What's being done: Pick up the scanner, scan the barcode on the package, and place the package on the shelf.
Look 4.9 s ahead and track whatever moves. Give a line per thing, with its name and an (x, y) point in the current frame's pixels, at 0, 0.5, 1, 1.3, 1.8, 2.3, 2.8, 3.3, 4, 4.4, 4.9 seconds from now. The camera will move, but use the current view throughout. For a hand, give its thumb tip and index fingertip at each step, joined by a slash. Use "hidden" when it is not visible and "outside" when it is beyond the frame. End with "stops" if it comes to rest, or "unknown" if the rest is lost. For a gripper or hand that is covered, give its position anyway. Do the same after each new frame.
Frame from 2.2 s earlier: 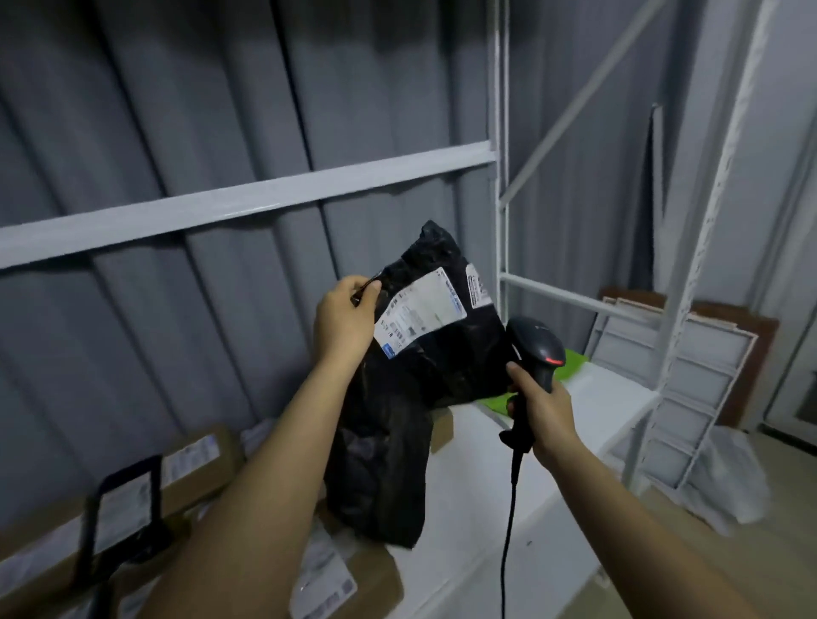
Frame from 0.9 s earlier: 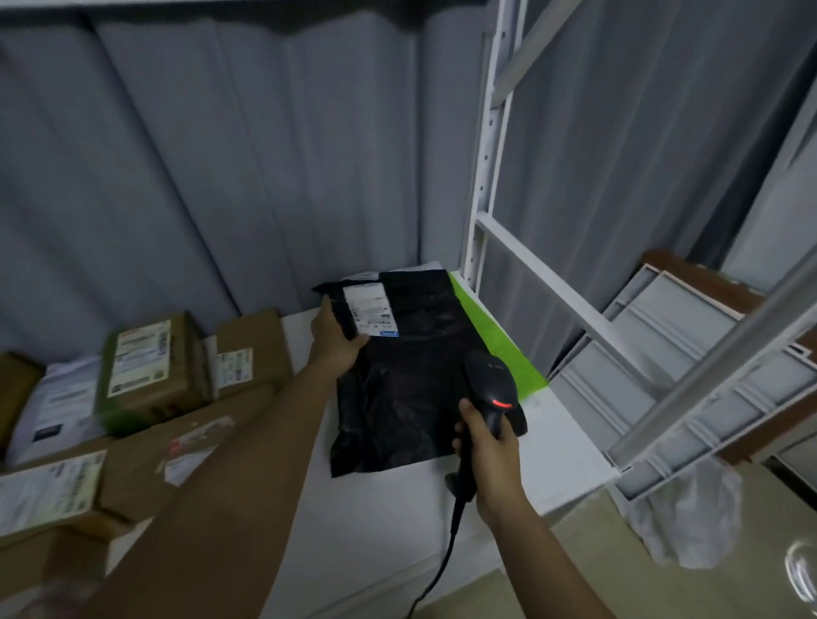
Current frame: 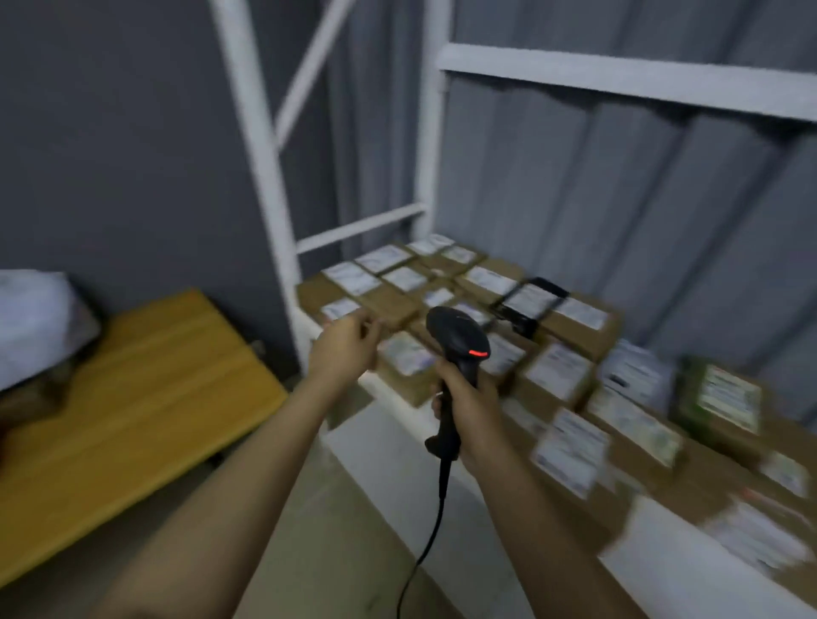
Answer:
black corded barcode scanner: (458, 356) (98, 386) outside outside outside outside (56, 393) (63, 423) (91, 431) (101, 411) (111, 437)
pink and yellow box: hidden outside outside outside outside outside (40, 419) (64, 466) (85, 466) (78, 469) (78, 459)
left hand: (382, 316)/(377, 338) outside outside outside outside outside outside outside/(20, 451) (24, 451)/(15, 424) (1, 453)/(14, 419) (19, 459)/(9, 413)
right hand: (433, 363)/(436, 376) (75, 405)/(78, 412) outside outside outside outside (33, 394)/(43, 401) (44, 433)/(43, 438) (60, 451)/(75, 449) (79, 434)/(85, 430) (81, 455)/(96, 453)

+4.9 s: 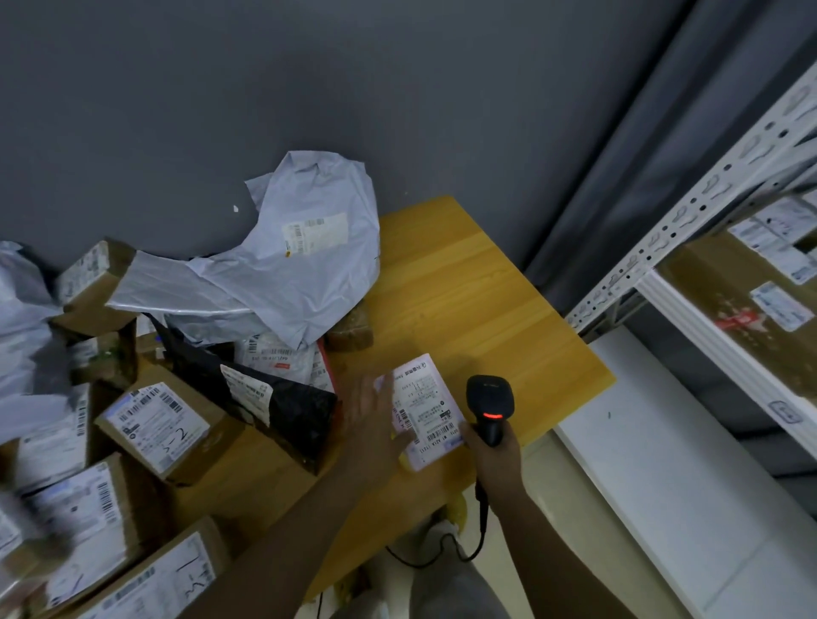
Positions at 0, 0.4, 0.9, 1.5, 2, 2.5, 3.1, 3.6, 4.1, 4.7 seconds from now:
black corded barcode scanner: (489, 412) (510, 421) (474, 393) (454, 268) (149, 90) (64, 166) (551, 262) outside outside outside
pink and yellow box: (419, 412) (420, 401) (416, 427) (366, 293) (63, 164) outside (408, 196) outside outside outside
left hand: (416, 427)/(386, 365) (425, 414)/(373, 374) (430, 429)/(419, 418) (367, 324)/(311, 270) (94, 201)/outside outside (388, 201)/(335, 161) outside outside outside
right hand: (459, 427)/(471, 426) (479, 431)/(489, 436) (448, 415)/(459, 411) (420, 279)/(430, 272) (81, 115)/(125, 108) outside/(100, 252) (494, 257)/(494, 261) outside outside outside

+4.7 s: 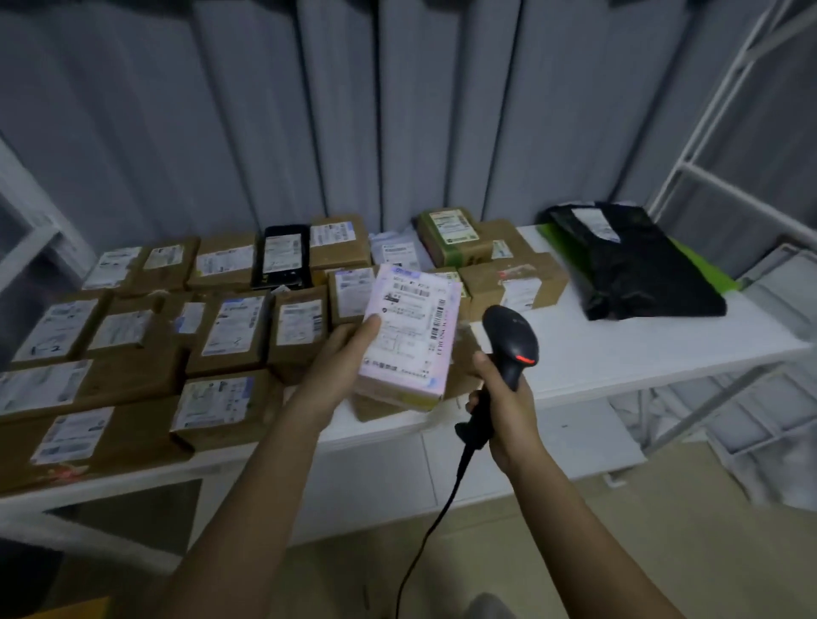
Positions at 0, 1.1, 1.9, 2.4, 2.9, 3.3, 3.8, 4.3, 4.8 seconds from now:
black corded barcode scanner: (507, 357) (582, 312) (543, 314) (479, 353) outside outside hidden hidden outside
pink and yellow box: (408, 336) (546, 322) (514, 329) (525, 324) hidden hidden hidden hidden hidden
left hand: (378, 314)/(377, 321) (513, 323)/(493, 317) (477, 357)/(432, 333) (395, 385)/(385, 358) outside outside unknown
right hand: (473, 355)/(476, 364) (559, 334)/(568, 324) (527, 334)/(542, 340) (478, 382)/(479, 366) outside outside unknown

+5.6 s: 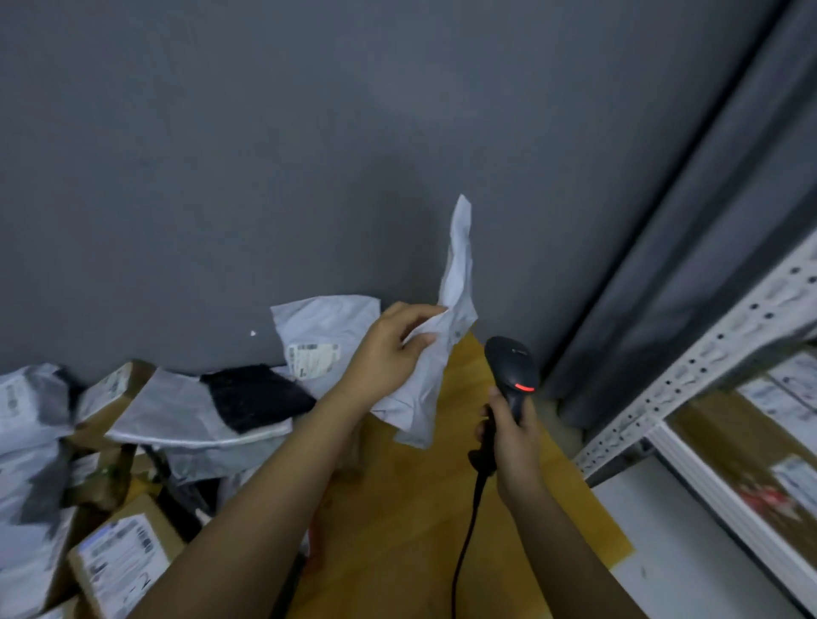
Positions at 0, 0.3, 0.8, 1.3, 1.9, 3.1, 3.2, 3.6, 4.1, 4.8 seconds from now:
black corded barcode scanner: (508, 387) (547, 371) (492, 461) (493, 483) (481, 493) (512, 442) (518, 441) (617, 464) outside hidden
large white mailer bag: (437, 334) (476, 334) (431, 496) (425, 483) (425, 483) (440, 477) (455, 470) (541, 465) outside hidden
left hand: (430, 331)/(445, 306) (413, 304)/(409, 280) (371, 439)/(373, 415) (416, 534)/(409, 494) (420, 516)/(409, 476) (390, 430)/(387, 391) (409, 424)/(408, 389) (529, 402)/(539, 383) outside unknown
right hand: (490, 389)/(489, 387) (525, 377)/(526, 371) (477, 478)/(481, 481) (483, 498)/(488, 502) (465, 517)/(490, 532) (496, 451)/(498, 453) (507, 450)/(506, 453) (608, 467)/(600, 460) outside unknown

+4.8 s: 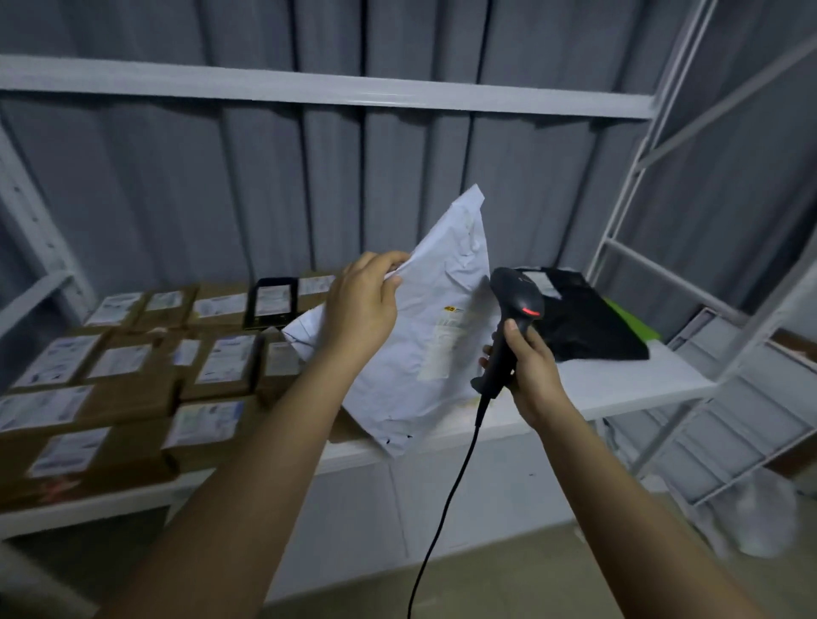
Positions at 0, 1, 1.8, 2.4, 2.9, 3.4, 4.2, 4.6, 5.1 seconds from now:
black corded barcode scanner: (512, 316) (658, 278) (632, 305) (626, 305) (505, 315) (231, 433) outside outside hidden
large white mailer bag: (415, 332) (584, 277) (571, 304) (573, 298) (586, 284) hidden hidden hidden hidden
left hand: (392, 276)/(402, 256) (580, 221)/(581, 218) (580, 330)/(568, 309) (576, 310)/(568, 297) (455, 316)/(453, 312) (92, 538)/(94, 525) unknown
right hand: (505, 323)/(495, 326) (653, 280)/(645, 282) (629, 305)/(621, 307) (622, 310)/(614, 311) (508, 322)/(500, 328) (231, 449)/(227, 453) outside unknown

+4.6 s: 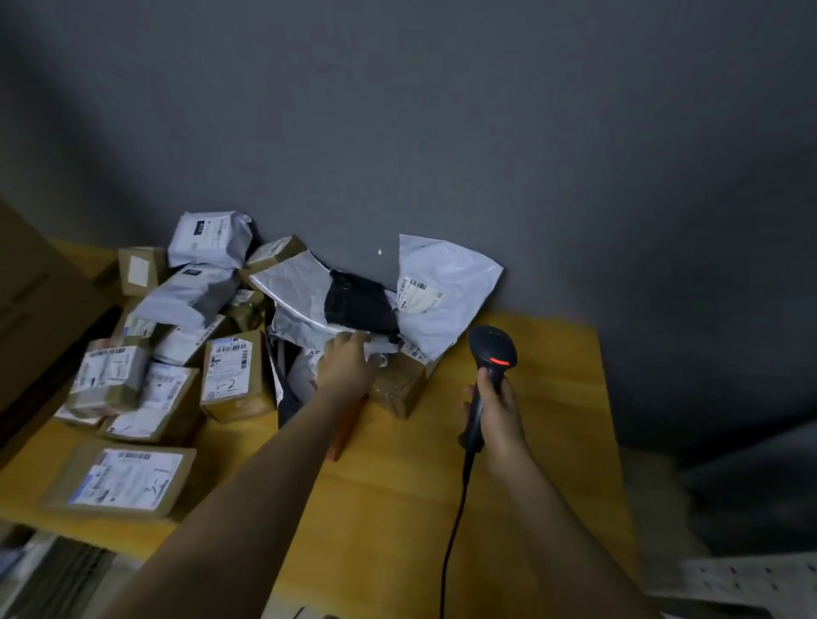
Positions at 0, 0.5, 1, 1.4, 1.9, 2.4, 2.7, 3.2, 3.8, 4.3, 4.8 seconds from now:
black corded barcode scanner: (490, 368) (441, 338) (469, 341) (549, 427) (506, 537) (479, 531) (475, 521) (484, 524) (537, 545) (592, 554) outside
small black mailer bag: (360, 304) (359, 296) (391, 268) (446, 446) (459, 513) (459, 513) (459, 513) (459, 513) (459, 513) (485, 495) (720, 540)
left hand: (376, 352)/(366, 332) (370, 319)/(368, 318) (343, 240)/(353, 253) (422, 375)/(420, 389) (442, 459)/(435, 425) (420, 526)/(407, 471) (415, 523)/(404, 471) (425, 505)/(412, 477) (435, 502)/(416, 490) (471, 467)/(470, 458) outside
right hand: (479, 370)/(476, 365) (430, 339)/(428, 341) (461, 342)/(455, 343) (527, 435)/(525, 439) (494, 555)/(494, 554) (459, 551)/(466, 548) (452, 541)/(463, 552) (461, 543)/(470, 549) (507, 555)/(514, 562) (579, 556)/(568, 560) outside

